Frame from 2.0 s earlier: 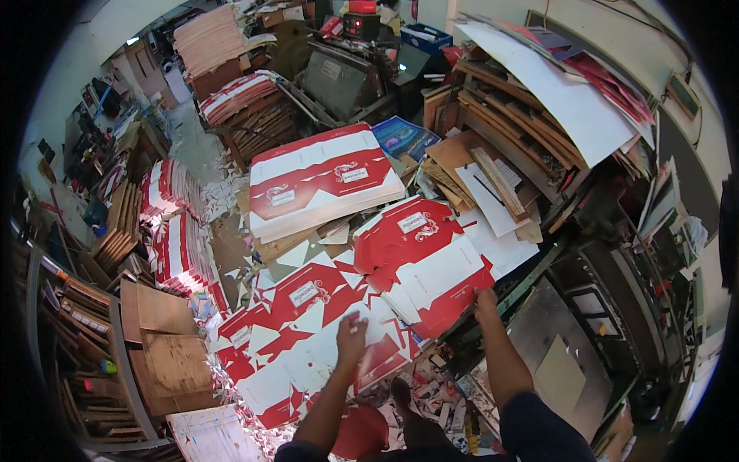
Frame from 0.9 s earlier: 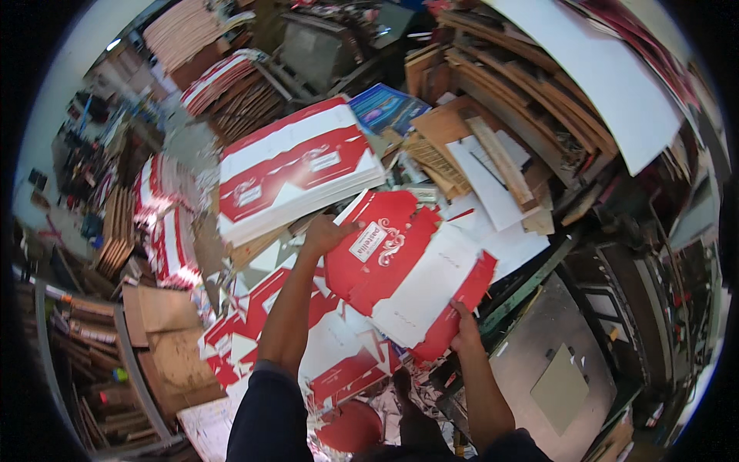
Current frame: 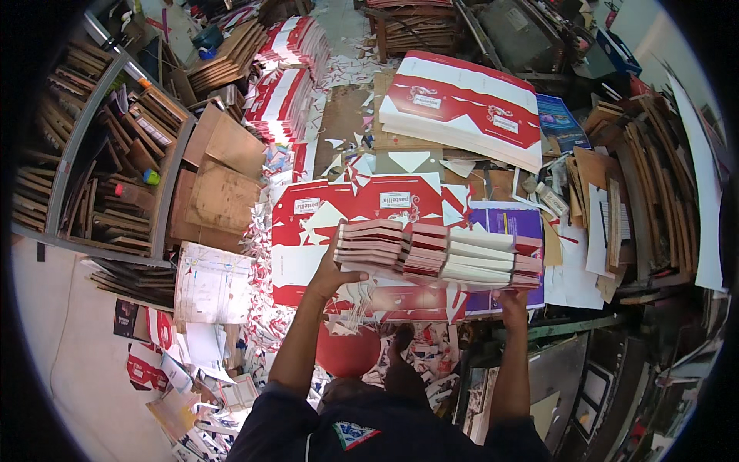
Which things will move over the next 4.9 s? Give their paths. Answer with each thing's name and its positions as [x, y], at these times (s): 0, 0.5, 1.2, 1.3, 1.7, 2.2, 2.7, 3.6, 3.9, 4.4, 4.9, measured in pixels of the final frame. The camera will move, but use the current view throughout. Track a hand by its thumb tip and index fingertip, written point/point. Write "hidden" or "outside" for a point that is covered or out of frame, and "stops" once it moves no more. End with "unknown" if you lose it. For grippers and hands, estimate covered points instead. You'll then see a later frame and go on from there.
stack of red and white die-cut box blanks: [436, 259] [437, 263] [439, 265] [439, 264] [442, 257] [440, 253] [436, 257] [451, 259] stops
left hand: [368, 281]/[346, 228] [368, 278]/[351, 240] [352, 262]/[340, 232] [343, 254]/[340, 231] [334, 244]/[340, 227] [329, 243]/[336, 229] [328, 248]/[331, 234] [462, 281]/[469, 238] [460, 280]/[469, 240] [465, 287]/[483, 237] [486, 289]/[492, 275]
right hand: [494, 295]/[511, 271] [482, 296]/[495, 273] [520, 284]/[528, 256] [519, 282]/[528, 255] [528, 279]/[530, 252] [552, 278]/[539, 257] [490, 295]/[520, 246] [487, 292]/[486, 278] [490, 283]/[490, 274] [492, 289]/[490, 290] [493, 290]/[491, 294]

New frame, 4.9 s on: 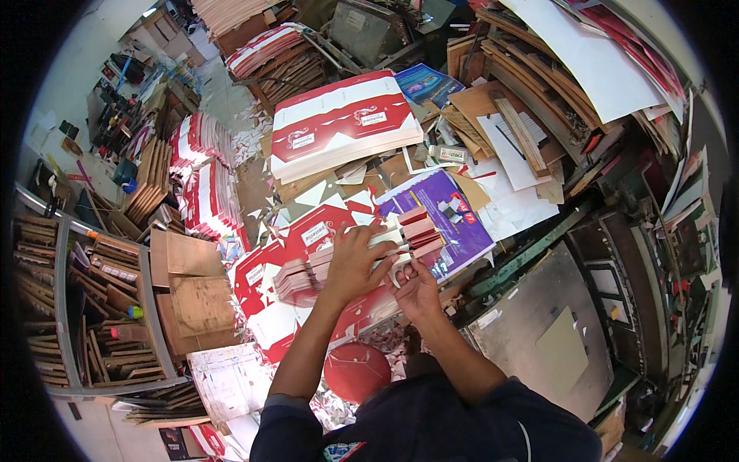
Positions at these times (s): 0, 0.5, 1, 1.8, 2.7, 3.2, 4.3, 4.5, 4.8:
stack of red and white die-cut box blanks: [358, 259] [357, 266] [357, 258] [357, 251] [332, 270] [307, 267] [315, 262] [316, 261] [324, 258]
left hand: [394, 262]/[392, 248] [388, 244]/[385, 238] [375, 223]/[332, 202] [325, 300]/[294, 267] [316, 318]/[294, 297] [245, 293]/[245, 277] [249, 268]/[251, 272] [243, 268]/[246, 271] [213, 284]/[216, 281]
right hand: [413, 259]/[413, 264] [415, 260]/[413, 260] [406, 261]/[407, 250] [392, 270]/[401, 242] [368, 277]/[371, 251] [367, 222]/[368, 197] [358, 255]/[378, 209] stops

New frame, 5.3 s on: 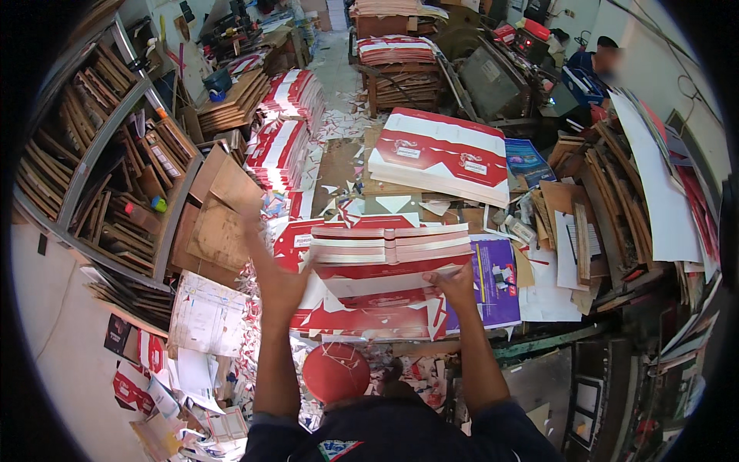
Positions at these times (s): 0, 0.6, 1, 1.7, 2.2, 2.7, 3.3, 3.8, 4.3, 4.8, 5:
stack of red and white die-cut box blanks: [390, 256] [370, 256] [378, 269] [383, 260] [380, 265] [362, 300] [242, 430] outside [181, 414] [161, 381] [161, 380]
left hand: [316, 256]/[253, 222] [350, 280]/[329, 239] [343, 297]/[322, 277] [336, 298]/[316, 280] [343, 302]/[317, 284] [323, 327]/[301, 306] [218, 450]/[211, 437] outside [167, 425]/[166, 423] [143, 376]/[146, 374] [141, 373]/[145, 370]
right hand: [425, 274]/[455, 246] [403, 284]/[416, 251] [376, 282]/[371, 253] [434, 260]/[457, 223] [433, 269]/[449, 230] [427, 293]/[446, 264] [271, 404]/[276, 390] [228, 425]/[237, 419] [181, 397]/[195, 392] [165, 367]/[181, 364] [171, 373]/[185, 371]

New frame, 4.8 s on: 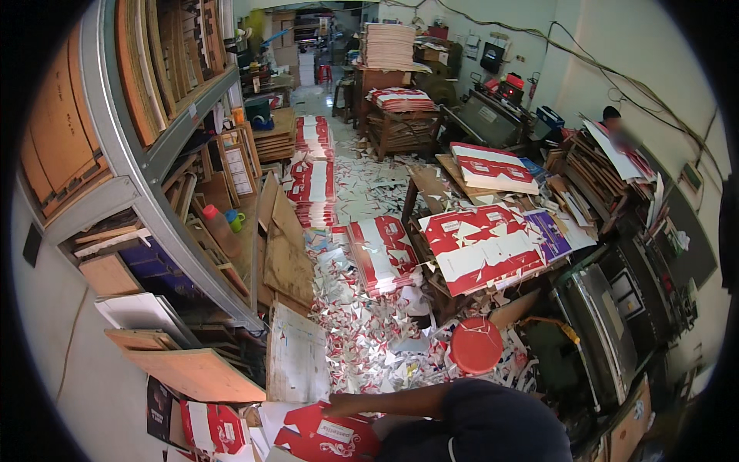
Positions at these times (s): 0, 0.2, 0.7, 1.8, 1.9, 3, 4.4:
stack of red and white die-cut box blanks: [321, 439] [302, 444] outside [193, 426] [194, 427] [192, 436] [197, 422]
left hand: [298, 444]/[285, 443] [280, 444]/[270, 442] outside/[241, 461] [213, 452]/[224, 459] [215, 452]/[226, 459] [211, 437]/[219, 443] [266, 397]/[258, 389]
right hand: [322, 415]/[333, 405] [330, 420]/[339, 412] [318, 446]/[317, 440] [242, 421]/[253, 420] [243, 419]/[254, 419] [180, 402]/[191, 390] [391, 405]/[395, 402]

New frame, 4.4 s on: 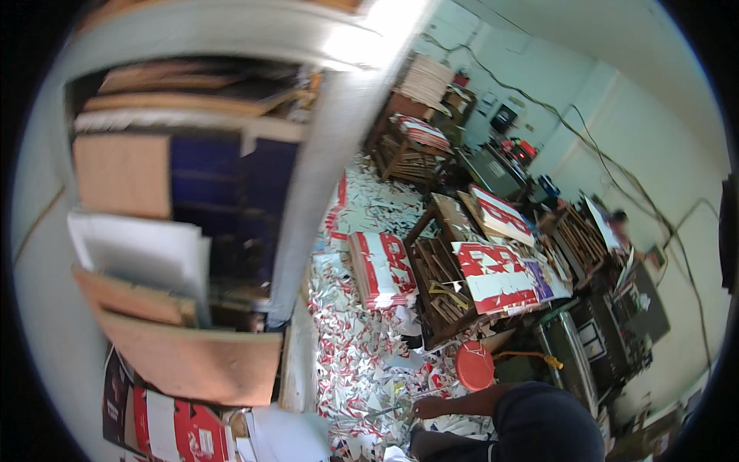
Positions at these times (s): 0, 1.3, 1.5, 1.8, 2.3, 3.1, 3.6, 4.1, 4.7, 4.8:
left hand: [284, 405]/[268, 394] [524, 335]/[515, 331] [513, 321]/[504, 318] [498, 310]/[491, 309] [483, 347]/[473, 348] [484, 332]/[474, 332] [479, 294]/[470, 290] [467, 284]/[457, 280] [484, 250]/[479, 249] [505, 239]/[501, 240]
right hand: [414, 417]/[415, 414] [490, 403]/[488, 407] [496, 384]/[494, 389] [497, 364]/[497, 369] [507, 368]/[507, 375] [515, 343]/[512, 347] [517, 325]/[512, 329] [520, 325]/[515, 329] [533, 288]/[527, 289] [537, 271]/[532, 272]

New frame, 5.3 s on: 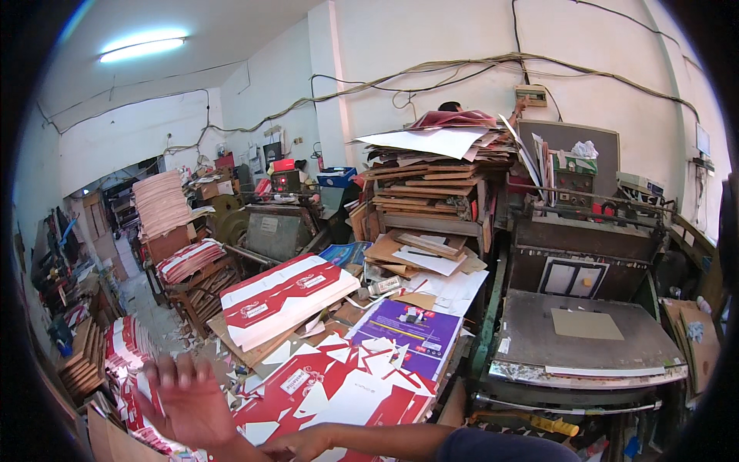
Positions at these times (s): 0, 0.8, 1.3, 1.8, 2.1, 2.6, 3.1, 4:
left hand: [139, 392]/[155, 381] [241, 412]/[273, 396] [306, 419]/[315, 404] [313, 441]/[324, 414] [268, 436]/[280, 418] [251, 419]/[253, 411] [254, 348]/[256, 343] [245, 337]/[252, 338]
right hand: outside/[248, 460] [272, 398]/[272, 399] [268, 398]/[271, 400] [270, 399]/[274, 400] [262, 401]/[263, 402] [262, 397]/[265, 398] [271, 408]/[270, 407] [273, 399]/[271, 397]

